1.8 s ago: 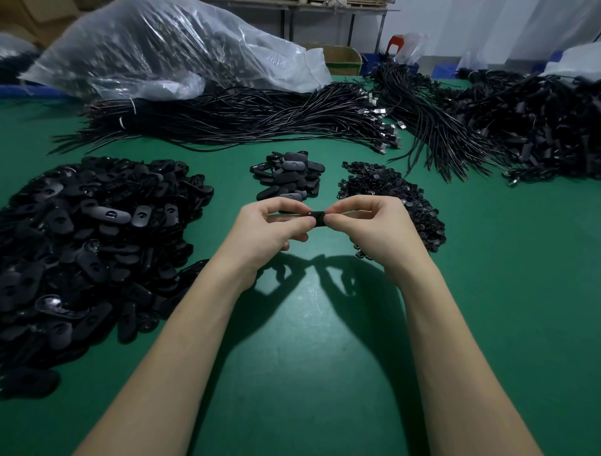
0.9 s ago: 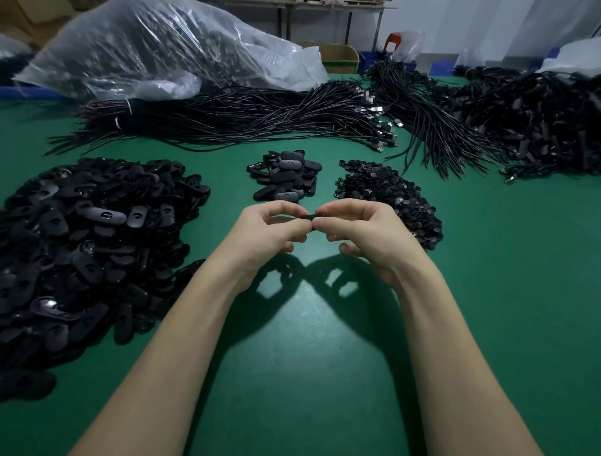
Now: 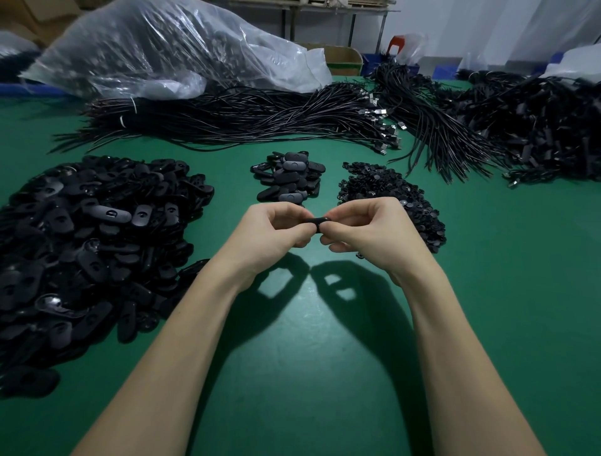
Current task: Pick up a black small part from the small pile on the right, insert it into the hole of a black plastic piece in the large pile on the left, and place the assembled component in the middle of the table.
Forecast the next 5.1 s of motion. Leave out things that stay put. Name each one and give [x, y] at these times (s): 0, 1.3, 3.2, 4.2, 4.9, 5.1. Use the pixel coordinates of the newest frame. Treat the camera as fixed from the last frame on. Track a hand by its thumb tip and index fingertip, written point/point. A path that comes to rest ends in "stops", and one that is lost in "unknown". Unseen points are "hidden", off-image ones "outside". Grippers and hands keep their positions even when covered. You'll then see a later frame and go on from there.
black oval plastic piece: [317, 222] [311, 213] hidden [291, 187] stops
black oval plastic piece: hidden hidden [296, 192] [307, 220] stops
small black button insert: hidden hidden hidden hidden [347, 214] [333, 212]
left hand: [314, 228]/[317, 225] [304, 216]/[295, 210] [310, 225]/[303, 220] [307, 220]/[308, 213] [309, 221]/[309, 214] [315, 222]/[311, 214]
right hand: [323, 228]/[325, 223] [313, 220]/[314, 208] [301, 193]/[301, 186] [374, 232]/[364, 233] [349, 213]/[349, 214] [337, 212]/[337, 210]

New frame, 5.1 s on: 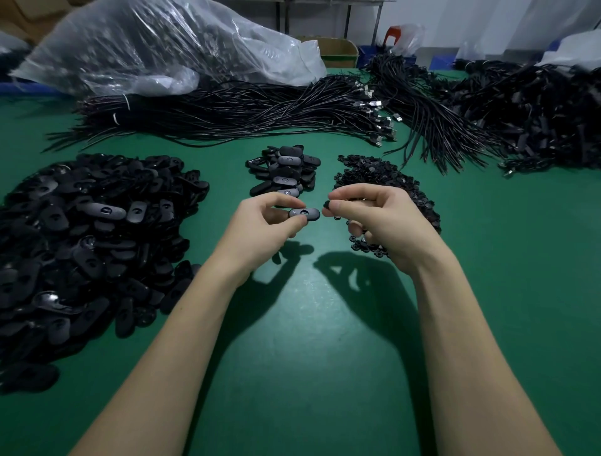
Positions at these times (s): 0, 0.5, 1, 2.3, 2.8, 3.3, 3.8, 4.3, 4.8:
black oval plastic piece: [304, 214] [310, 218] [307, 218] [305, 214] [305, 222] [305, 222] [305, 220] [309, 218] [293, 155]
small black button insert: [327, 204] [317, 216] hidden hidden hidden hidden hidden hidden hidden
left hand: [310, 214]/[306, 207] [316, 224]/[314, 209] [315, 226]/[314, 212] [305, 220]/[311, 211] [303, 229]/[309, 221] [301, 228]/[307, 223] [302, 224]/[308, 219] [297, 210]/[293, 207] [295, 211]/[292, 209]
right hand: [331, 204]/[331, 202] [318, 213]/[321, 212] [312, 216]/[317, 215] [315, 222]/[318, 217] [310, 231]/[315, 228] [311, 231]/[315, 227] [310, 227]/[314, 224] [311, 221]/[310, 209] [293, 159]/[296, 145]

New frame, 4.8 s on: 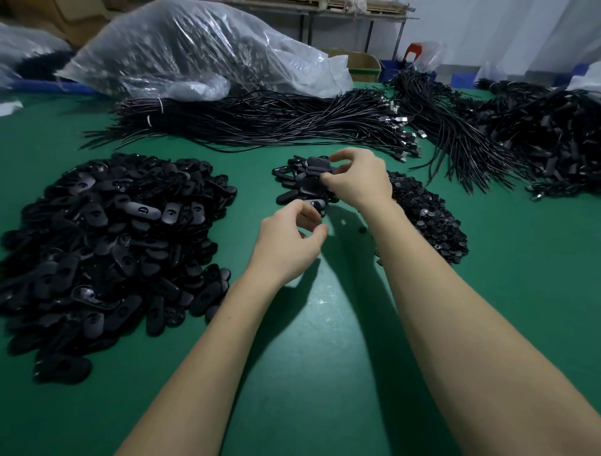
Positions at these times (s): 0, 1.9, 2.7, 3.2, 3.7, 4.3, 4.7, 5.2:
black oval plastic piece: [321, 166] hidden [313, 182] stops
black oval plastic piece: hidden [300, 188] [345, 240] [351, 223] [329, 225] stops
left hand: [324, 223]/[321, 221] [334, 238]/[326, 231] [340, 244]/[344, 238] [343, 216]/[349, 233] [319, 227]/[325, 221] [323, 232]/[327, 223] stops
right hand: [322, 170]/[326, 157] [301, 183]/[299, 183] [359, 224]/[356, 224] [349, 230]/[349, 224] [361, 225]/[360, 221] [338, 221]/[337, 223] [334, 222]/[334, 224] [330, 223]/[338, 216]

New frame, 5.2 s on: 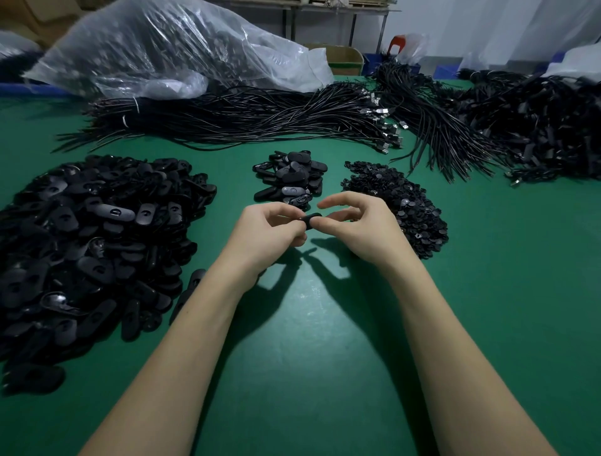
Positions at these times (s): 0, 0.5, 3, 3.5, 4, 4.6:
black oval plastic piece: hidden hidden hidden hidden [219, 208] [330, 223]
right hand: [309, 217]/[317, 209] [316, 224]/[320, 222] [186, 250]/[190, 232] [191, 241]/[182, 230] [219, 195]/[219, 200] [338, 211]/[334, 218]

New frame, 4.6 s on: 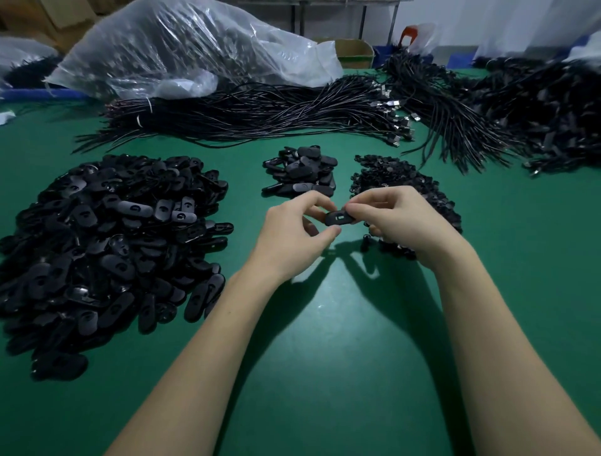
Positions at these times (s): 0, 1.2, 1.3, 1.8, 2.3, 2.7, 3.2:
black oval plastic piece: [340, 217] [325, 213] [324, 213] [326, 216] [329, 214] [326, 214] [323, 218]
left hand: [340, 225]/[335, 210] [329, 220]/[329, 206] [330, 220]/[329, 206] [331, 225]/[330, 209] [327, 218]/[333, 212] [321, 218]/[327, 212] [323, 220]/[327, 217]
right hand: [348, 204]/[344, 212] [333, 206]/[335, 206] [332, 206]/[335, 208] [330, 211]/[335, 209] [331, 217]/[335, 214] [336, 220]/[334, 212] [333, 225]/[332, 220]

